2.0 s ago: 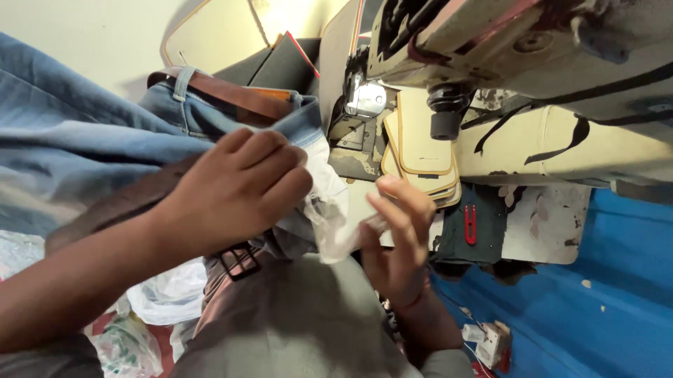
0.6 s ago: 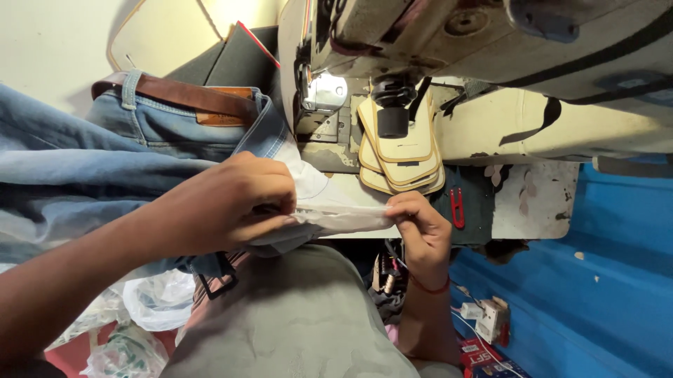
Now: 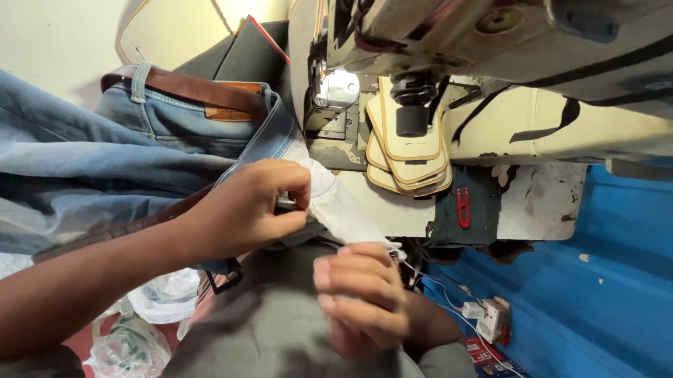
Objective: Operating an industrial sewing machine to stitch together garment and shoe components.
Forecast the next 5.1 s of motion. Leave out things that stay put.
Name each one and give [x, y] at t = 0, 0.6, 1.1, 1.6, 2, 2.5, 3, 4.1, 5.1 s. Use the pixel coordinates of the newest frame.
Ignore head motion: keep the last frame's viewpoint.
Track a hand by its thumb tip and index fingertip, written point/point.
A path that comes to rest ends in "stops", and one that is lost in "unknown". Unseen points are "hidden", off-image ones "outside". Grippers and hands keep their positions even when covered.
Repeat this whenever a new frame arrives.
blue jeans with brown belt: [163, 168] [166, 168] [159, 174] [199, 209] [189, 193] [183, 198] [188, 196] [186, 198] [156, 178]
left hand: [302, 218]/[292, 205] [296, 233]/[299, 214] [259, 247]/[246, 218] [372, 269]/[389, 235] [343, 256]/[331, 217] [358, 211]/[360, 203] [365, 214]/[355, 212] [363, 202]/[354, 196] [323, 113]/[319, 122]
right hand: [331, 297]/[339, 285] [373, 229]/[361, 203] [374, 192]/[371, 187] [435, 173]/[444, 158] [370, 171]/[365, 166] [398, 187]/[388, 196] [401, 199]/[392, 181] [391, 193]/[384, 173] [333, 95]/[345, 77]

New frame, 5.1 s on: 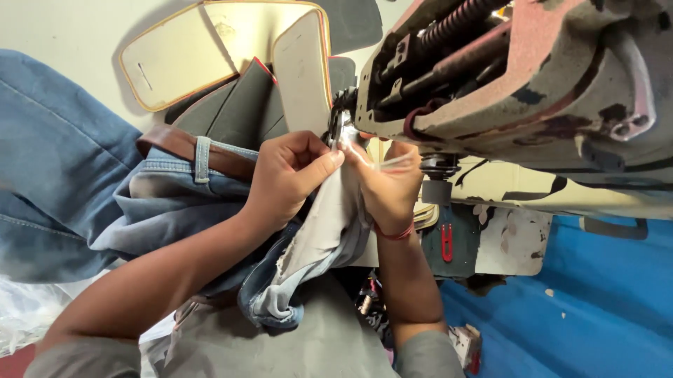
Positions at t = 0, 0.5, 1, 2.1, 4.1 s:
blue jeans with brown belt: [173, 210] [179, 205] [215, 209] [193, 218] [200, 221]
left hand: [336, 157]/[331, 164] [330, 147]/[323, 155] [329, 144]/[318, 152] [331, 157]/[324, 163] [218, 110]/[208, 105]
right hand: [348, 143]/[361, 129] [348, 134]/[348, 121] [347, 133]/[342, 133] [346, 141]/[342, 120] outside

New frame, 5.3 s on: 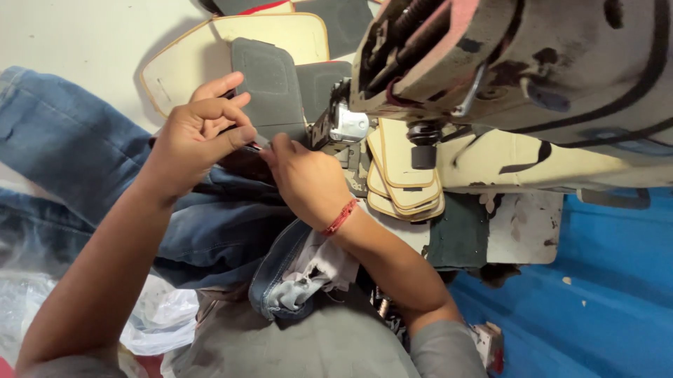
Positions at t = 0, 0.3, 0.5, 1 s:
blue jeans with brown belt: [205, 231] [205, 231] [205, 231] [249, 224]
red thread snips: [256, 146] [428, 208] [498, 234] [472, 238]
left hand: [248, 136]/[251, 127] [238, 166]/[227, 158] [304, 217]/[294, 207] [346, 292]/[348, 258]
right hand: [265, 157]/[284, 154] [422, 225]/[431, 211] [488, 232]/[508, 227] [406, 255]/[398, 235]

